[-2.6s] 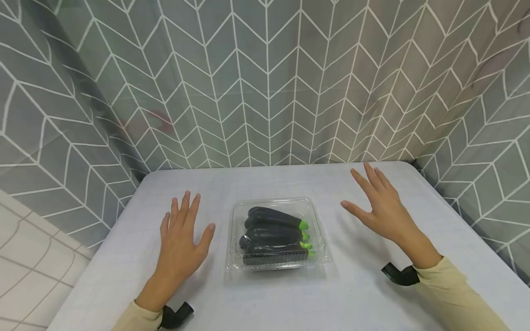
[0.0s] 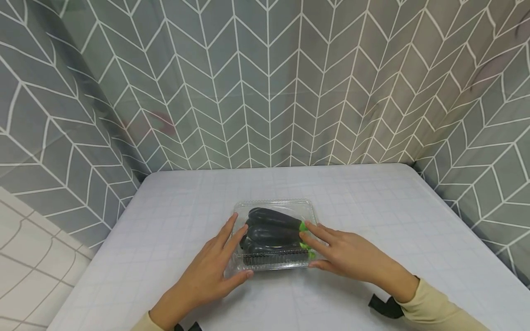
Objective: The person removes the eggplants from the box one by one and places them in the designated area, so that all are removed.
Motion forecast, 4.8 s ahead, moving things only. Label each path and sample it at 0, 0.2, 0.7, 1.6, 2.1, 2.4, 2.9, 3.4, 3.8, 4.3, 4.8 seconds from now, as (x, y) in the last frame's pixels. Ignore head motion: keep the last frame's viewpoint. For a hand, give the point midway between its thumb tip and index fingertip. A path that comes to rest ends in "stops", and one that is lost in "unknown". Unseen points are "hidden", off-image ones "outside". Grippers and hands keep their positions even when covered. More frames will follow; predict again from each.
clear plastic clamshell box lid: (275, 231) (276, 230) (274, 229) (274, 226) (274, 226) (273, 226) (274, 226) (274, 226) (273, 220) (273, 206) (274, 184)
left hand: (247, 251) (247, 251) (247, 252) (246, 248) (245, 249) (242, 249) (240, 249) (235, 249) (228, 244) (236, 248) (235, 246)
right hand: (303, 252) (302, 252) (306, 252) (306, 248) (307, 248) (307, 248) (306, 247) (306, 246) (307, 240) (310, 210) (316, 183)

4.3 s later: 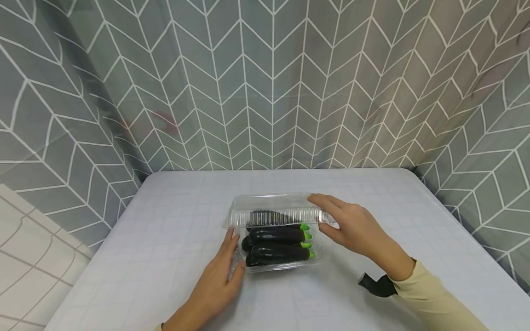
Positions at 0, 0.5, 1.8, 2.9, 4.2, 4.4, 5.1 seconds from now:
clear plastic clamshell box lid: (276, 208) (277, 186) (275, 173) (271, 172) (271, 187) stops
right hand: (313, 212) (319, 186) (309, 169) (303, 175) (303, 186) (303, 188) (307, 187)

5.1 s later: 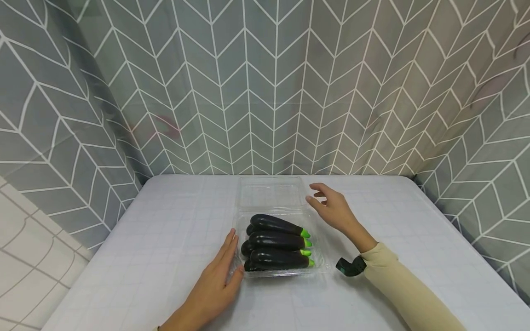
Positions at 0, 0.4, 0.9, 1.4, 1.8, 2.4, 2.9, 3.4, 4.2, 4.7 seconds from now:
dark eggplant with green stem: (278, 257) (278, 257) (278, 257) (278, 257) (279, 256) (280, 253) (282, 249) (287, 240) (299, 231) (306, 225)
right hand: (308, 193) (299, 207) (288, 243) (286, 256) (284, 261) (284, 257) (287, 249) (292, 240) (303, 232) (309, 228)

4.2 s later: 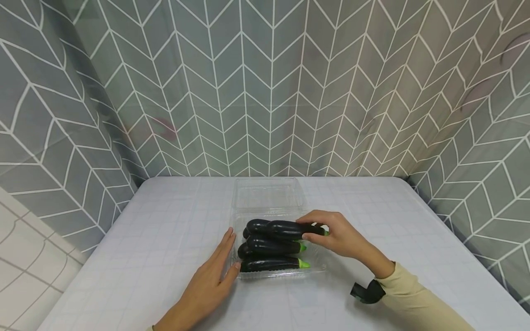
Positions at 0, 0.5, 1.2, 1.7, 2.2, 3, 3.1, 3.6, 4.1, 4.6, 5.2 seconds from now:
dark eggplant with green stem: (296, 231) (302, 225) (311, 217) (315, 210) (319, 204) (324, 195) (325, 194) (327, 191) stops
right hand: (300, 232) (306, 228) (314, 220) (318, 211) (322, 206) (328, 195) (329, 194) (331, 190) stops

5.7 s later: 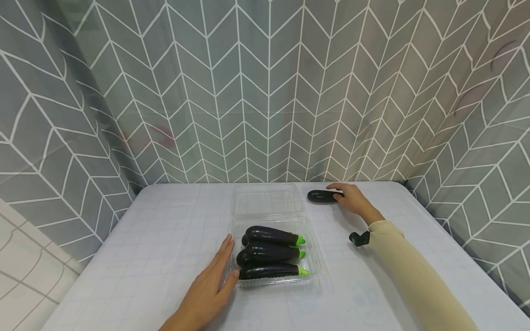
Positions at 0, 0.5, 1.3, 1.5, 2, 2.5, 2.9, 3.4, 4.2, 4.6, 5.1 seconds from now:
right hand: (331, 191) (321, 189) (305, 198) (302, 202) (294, 214) (285, 227) (281, 235) (278, 239) (276, 237) (275, 236) (276, 232)

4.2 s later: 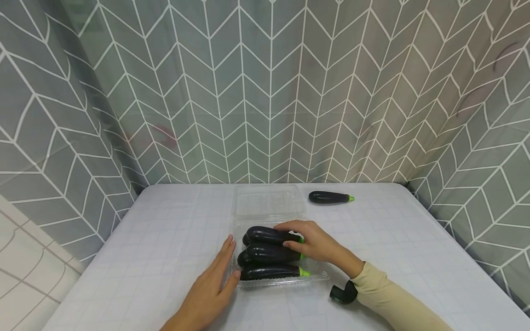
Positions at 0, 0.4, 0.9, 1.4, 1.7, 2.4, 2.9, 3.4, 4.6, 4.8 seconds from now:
dark eggplant with green stem: (275, 235) (275, 234) (275, 232) (274, 232) (275, 232) (276, 233) (280, 226) (288, 220) (316, 199) (318, 198)
right hand: (277, 238) (277, 237) (277, 232) (278, 230) (277, 229) (276, 235) (281, 228) (291, 222) (319, 200) (322, 199)

